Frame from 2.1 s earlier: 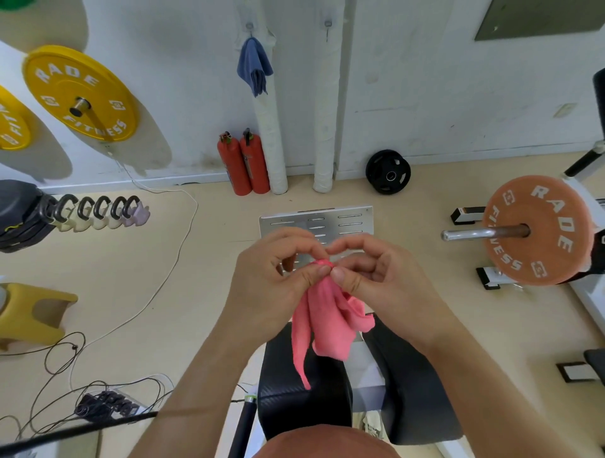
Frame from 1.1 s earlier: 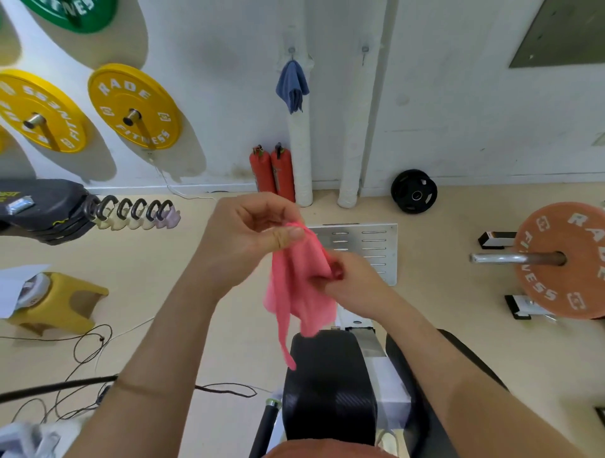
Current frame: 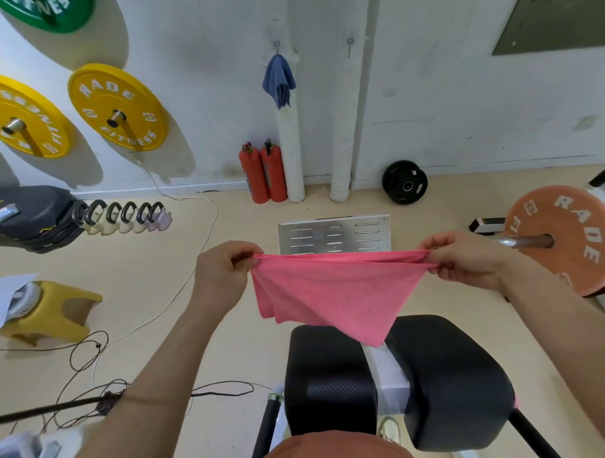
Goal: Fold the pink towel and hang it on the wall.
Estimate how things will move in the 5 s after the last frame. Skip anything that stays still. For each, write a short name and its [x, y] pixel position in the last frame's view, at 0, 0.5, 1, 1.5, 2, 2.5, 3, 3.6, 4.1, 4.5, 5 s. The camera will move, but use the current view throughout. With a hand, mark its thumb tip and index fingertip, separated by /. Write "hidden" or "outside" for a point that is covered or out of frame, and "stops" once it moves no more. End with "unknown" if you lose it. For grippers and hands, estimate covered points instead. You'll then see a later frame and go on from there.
pink towel: [338, 291] [332, 276] [332, 276] [332, 276] [332, 276] [332, 276] [331, 276] [346, 282] [342, 255] [356, 244] [351, 311]
left hand: [251, 261]/[263, 253] [284, 327]/[300, 328] [344, 312]/[355, 314] [353, 282]/[354, 276] [336, 269]/[338, 270] [336, 276]/[334, 273] [341, 283]/[338, 275] [345, 266]/[348, 263] [334, 239]/[335, 230] [280, 244]/[290, 236] [246, 324]/[246, 306]
right hand: [427, 266]/[419, 260] [415, 330]/[404, 341] [425, 314]/[414, 312] [389, 286]/[383, 272] [351, 270]/[345, 264] [342, 283]/[336, 277] [345, 286]/[339, 279] [338, 257]/[337, 253] [352, 245]/[355, 244] [390, 223]/[387, 223] [441, 319]/[438, 328]

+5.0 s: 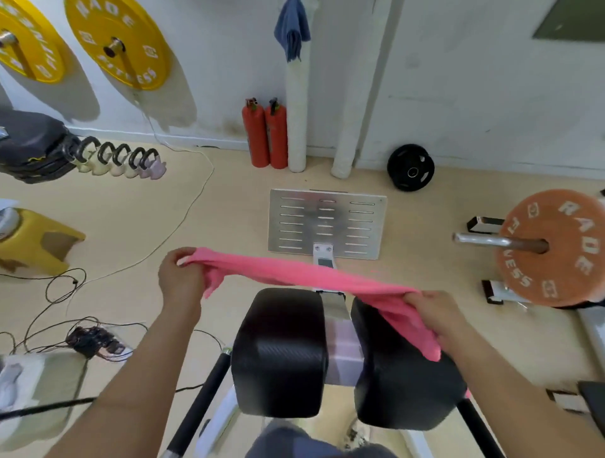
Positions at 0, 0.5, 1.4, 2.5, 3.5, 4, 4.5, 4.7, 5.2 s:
pink towel: [317, 278] [330, 331] [427, 254] [399, 246] [336, 191] [344, 232] [349, 243] [354, 247] [358, 220]
left hand: [198, 270]/[201, 251] [236, 302]/[245, 297] [438, 250]/[422, 277] [473, 161]/[500, 128] [376, 72]/[380, 59] [315, 123]/[322, 111] [283, 202]/[303, 196] [285, 195]/[292, 189] [256, 226]/[261, 216]
right hand: [407, 297]/[402, 306] [382, 377]/[378, 389] [470, 174]/[473, 168] [458, 120]/[450, 126] [360, 213]/[356, 189] [417, 236]/[410, 224] [457, 228]/[445, 223] [455, 222]/[439, 222] [461, 256]/[449, 250]

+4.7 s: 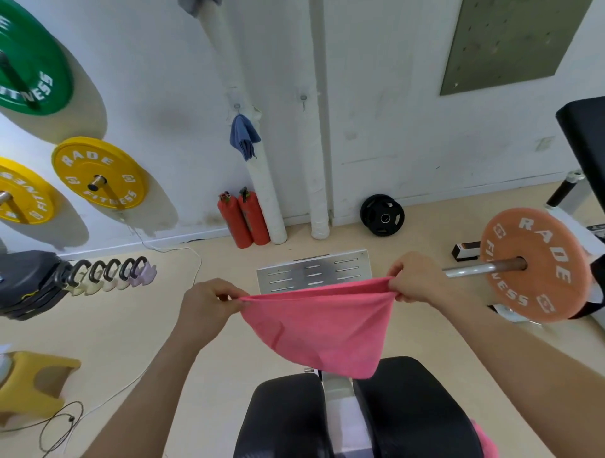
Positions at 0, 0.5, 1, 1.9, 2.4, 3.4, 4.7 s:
pink towel: [326, 328] [314, 314] outside outside outside outside outside
left hand: [246, 303]/[249, 298] [218, 347]/[218, 339] outside [296, 452]/[296, 444] [270, 456]/[273, 449] outside/[275, 454] outside
right hand: [402, 287]/[389, 290] [408, 324]/[396, 322] outside [286, 445]/[296, 416] outside/[274, 450] [297, 448]/outside [287, 414]/[272, 437]

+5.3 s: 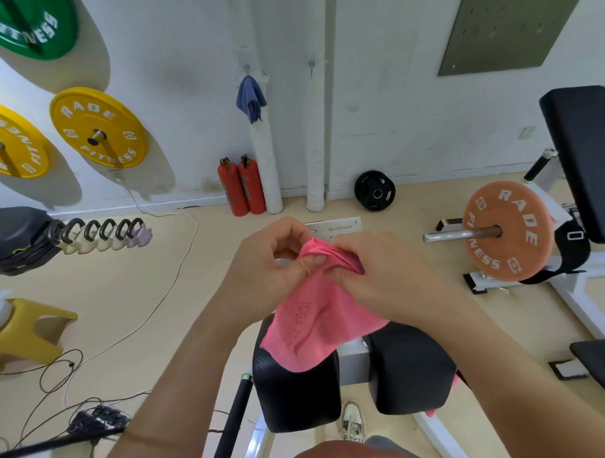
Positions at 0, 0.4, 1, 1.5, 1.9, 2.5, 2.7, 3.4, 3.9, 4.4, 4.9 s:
pink towel: [317, 310] [340, 281] [317, 334] [322, 347] [320, 346] [318, 347] [321, 345] [276, 327] [202, 391] outside outside
left hand: [328, 260]/[319, 248] [304, 329]/[307, 308] [259, 331]/[254, 310] [281, 320]/[277, 322] [273, 333]/[262, 324] [268, 346]/[257, 349] [265, 344]/[256, 348] [208, 326]/[213, 312] [178, 378]/[184, 364] outside outside
right hand: [323, 263]/[342, 274] [350, 201]/[360, 217] [376, 301]/[373, 306] [370, 320]/[372, 326] [370, 320]/[372, 327] [368, 321]/[371, 326] [368, 319]/[370, 325] [318, 306]/[329, 291] [190, 386]/[219, 329] outside outside

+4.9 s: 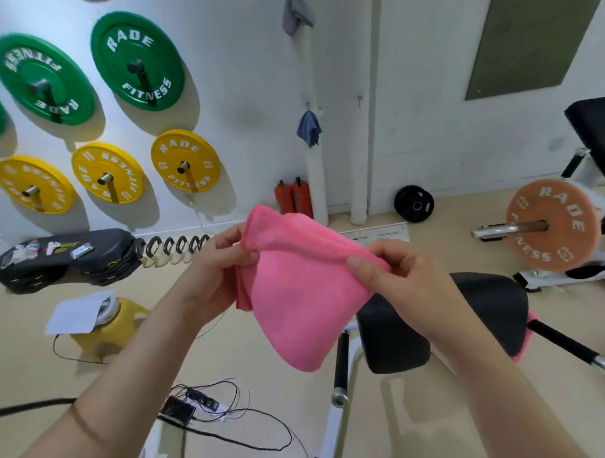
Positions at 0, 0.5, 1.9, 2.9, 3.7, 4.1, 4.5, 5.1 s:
pink towel: [302, 286] [158, 230] [282, 100] [350, 17] outside stops
left hand: [259, 263]/[270, 243] [137, 200]/[173, 211] [284, 83]/[285, 89] outside outside outside outside outside
right hand: [347, 262]/[345, 273] [173, 183]/[185, 194] [284, 79]/[287, 81] outside outside outside outside outside

